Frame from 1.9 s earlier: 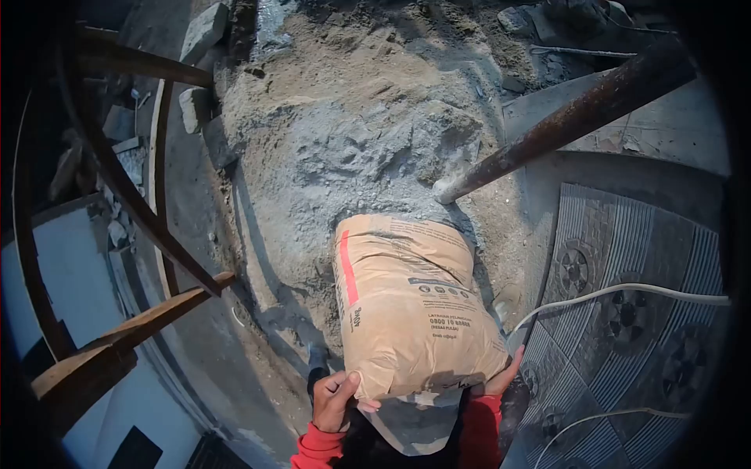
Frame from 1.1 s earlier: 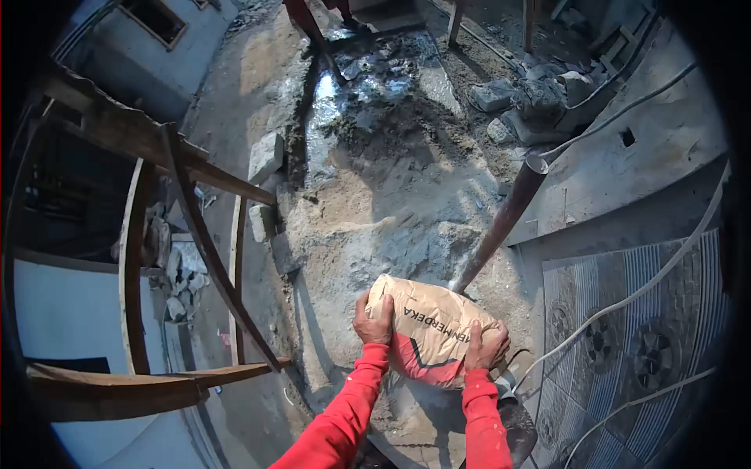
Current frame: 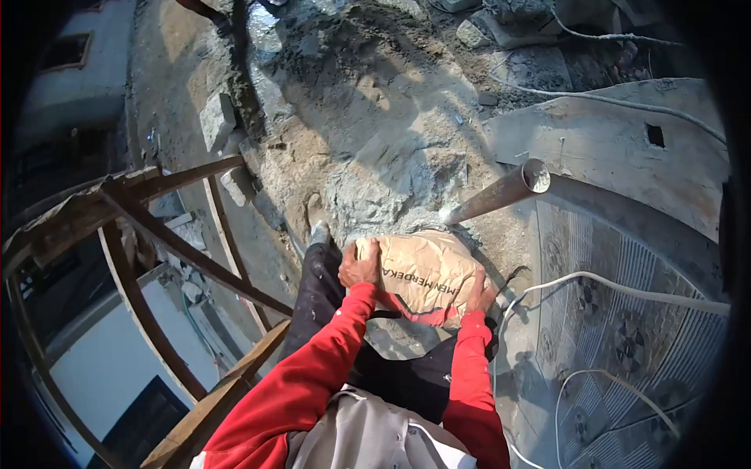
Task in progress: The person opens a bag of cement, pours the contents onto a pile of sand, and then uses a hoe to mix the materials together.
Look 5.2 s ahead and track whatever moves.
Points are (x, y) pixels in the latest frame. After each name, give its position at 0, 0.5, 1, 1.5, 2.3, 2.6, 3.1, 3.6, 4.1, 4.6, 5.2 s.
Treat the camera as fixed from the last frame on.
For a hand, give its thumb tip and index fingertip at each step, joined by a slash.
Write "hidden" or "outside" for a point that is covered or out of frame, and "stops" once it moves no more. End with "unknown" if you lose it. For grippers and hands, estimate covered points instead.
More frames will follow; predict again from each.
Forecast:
brown paper cement bag: (417, 276) (404, 276) (404, 287) (407, 295) (408, 305) (403, 303) (388, 294) (356, 275) (348, 269) (345, 242) (356, 243)
left hand: (375, 238)/(354, 239) (347, 262)/(336, 254) (323, 256)/(336, 279) (374, 264)/(385, 276) (371, 274)/(381, 285) (364, 275)/(365, 285) (344, 284)/(347, 279) (318, 263)/(327, 258) (314, 265)/(324, 260) (317, 251)/(325, 246) (320, 278)/(329, 274)
right hand: (484, 264)/(484, 266) (472, 295)/(465, 301) (448, 293)/(455, 289) (459, 281)/(443, 286) (463, 291)/(448, 300) (453, 303)/(450, 312) (443, 295)/(446, 300) (416, 260)/(424, 268) (387, 247)/(396, 257) (378, 208)/(390, 219) (393, 204)/(412, 213)

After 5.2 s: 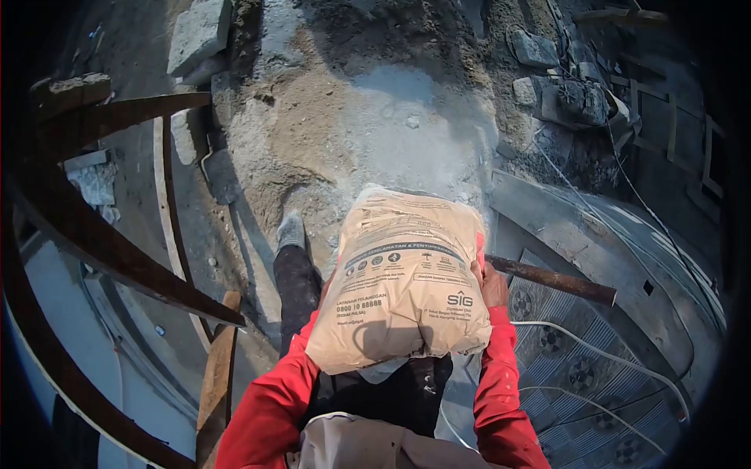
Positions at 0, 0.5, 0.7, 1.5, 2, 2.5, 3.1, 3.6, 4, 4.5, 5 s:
brown paper cement bag: (402, 281) (403, 277) (401, 281) (404, 302) (413, 334) (434, 348) (442, 331) (434, 308) (446, 301) (451, 301) (446, 317)
left hand: (331, 307)/(339, 301) (342, 278)/(350, 272) (332, 293)/(341, 287) (323, 316)/(330, 310) (356, 327)/(360, 319) (391, 330)/(392, 323) (387, 333)/(387, 326) (398, 306)/(398, 302) (399, 293)/(398, 289) (443, 287)/(405, 296) (409, 299)/(399, 300)
right hand: (473, 261)/(480, 271) (469, 269)/(476, 276) (473, 279)/(481, 288) (468, 325)/(475, 331) (457, 363)/(460, 366) (469, 366)/(465, 368) (485, 335)/(486, 336) (474, 300)/(470, 295) (486, 311)/(484, 307) (484, 280)/(479, 284) (467, 337)/(459, 339)

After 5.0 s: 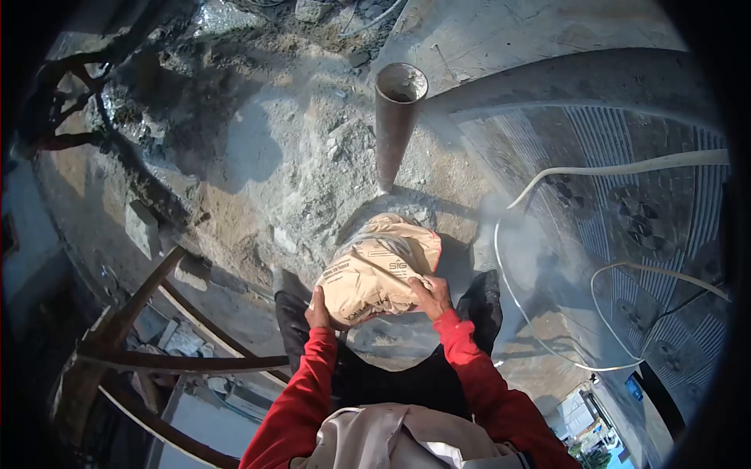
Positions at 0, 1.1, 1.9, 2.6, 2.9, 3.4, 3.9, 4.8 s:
brown paper cement bag: (378, 272) (358, 315) (346, 344) (389, 349) (376, 341) (391, 339) (422, 321) (437, 339)
left hand: (318, 284)/(328, 285) (322, 345)/(334, 331) (269, 376)/(265, 362) (245, 379)/(255, 383) (213, 351)/(217, 317) (220, 364)/(232, 347) (308, 362)/(311, 351) (443, 346)/(434, 338)
right hand: (411, 280)/(416, 283) (481, 346)/(464, 332) (516, 358)/(503, 331) (528, 327)/(525, 318) (532, 357)/(532, 311) (539, 322)/(537, 318) (541, 319)/(542, 325) (413, 391)/(465, 322)

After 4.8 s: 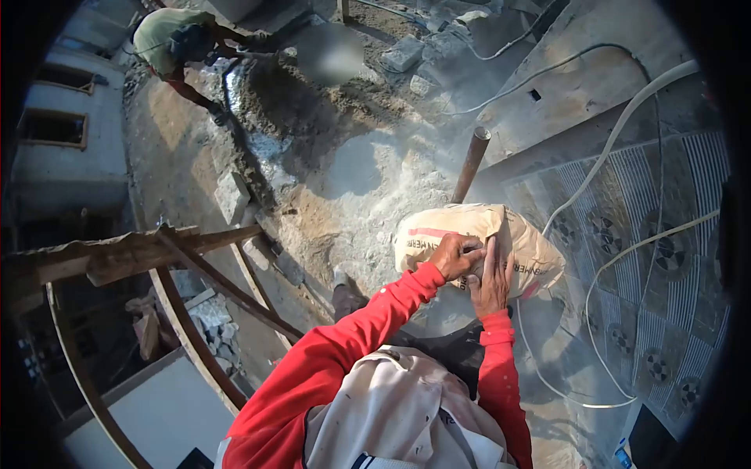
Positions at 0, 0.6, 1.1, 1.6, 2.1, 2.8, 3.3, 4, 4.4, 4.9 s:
brown paper cement bag: (481, 244) (501, 256) (463, 259) (456, 256) (516, 288) (443, 393) (413, 428) (444, 427) (465, 452) (473, 460)
left hand: (483, 248)/(478, 252) (463, 250)/(462, 254) (380, 243)/(380, 245) (433, 276)/(428, 244) (548, 292)/(547, 288) (434, 394)/(431, 392) (382, 453)/(383, 453) outside (427, 468)/(405, 467) outside
right hand: (466, 272)/(494, 239) (540, 283)/(567, 267) (540, 284)/(532, 282) (493, 268)/(495, 262) (567, 288)/(558, 280) (468, 389)/(465, 377) (469, 396)/(496, 376) (503, 417)/(509, 408) (506, 433)/(510, 431) (521, 437)/(529, 436)

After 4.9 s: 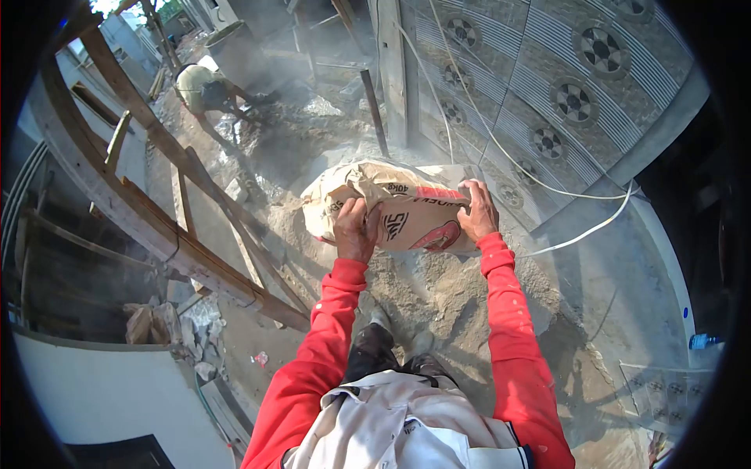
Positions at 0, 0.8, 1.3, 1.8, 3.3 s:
brown paper cement bag: (393, 206) (415, 266) (372, 297) (341, 299) (191, 351)
left hand: (378, 205)/(367, 211) (377, 209)/(384, 218) (334, 269)/(336, 269) (287, 398)/(293, 399) (98, 388)/(98, 389)
right hand: (458, 199)/(464, 188) (533, 224)/(532, 214) (505, 219)/(508, 221) (431, 234)/(439, 230) (235, 361)/(242, 356)

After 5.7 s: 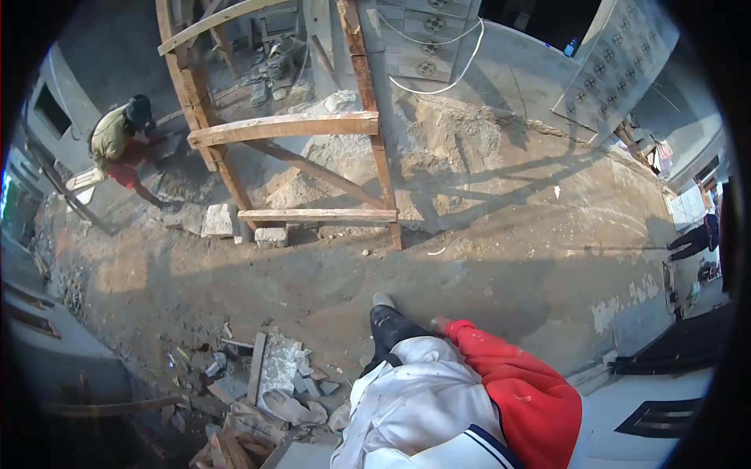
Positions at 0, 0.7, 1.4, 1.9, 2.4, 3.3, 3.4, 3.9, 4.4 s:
left hand: (195, 460)/outside (373, 307)/(365, 308) (285, 371)/(301, 377) (242, 284)/(247, 288) (196, 291)/(202, 298) (111, 252)/(115, 255) (104, 240)/(108, 242) (119, 266)/(122, 271) (123, 244)/(124, 247)
right hand: (430, 328)/(433, 330) (459, 372)/(463, 373) (397, 234)/(399, 232) (321, 246)/(325, 242) (214, 186)/(216, 184) (181, 224)/(186, 225) (172, 222)/(177, 222) (136, 210)/(140, 208) (152, 247)/(156, 246)

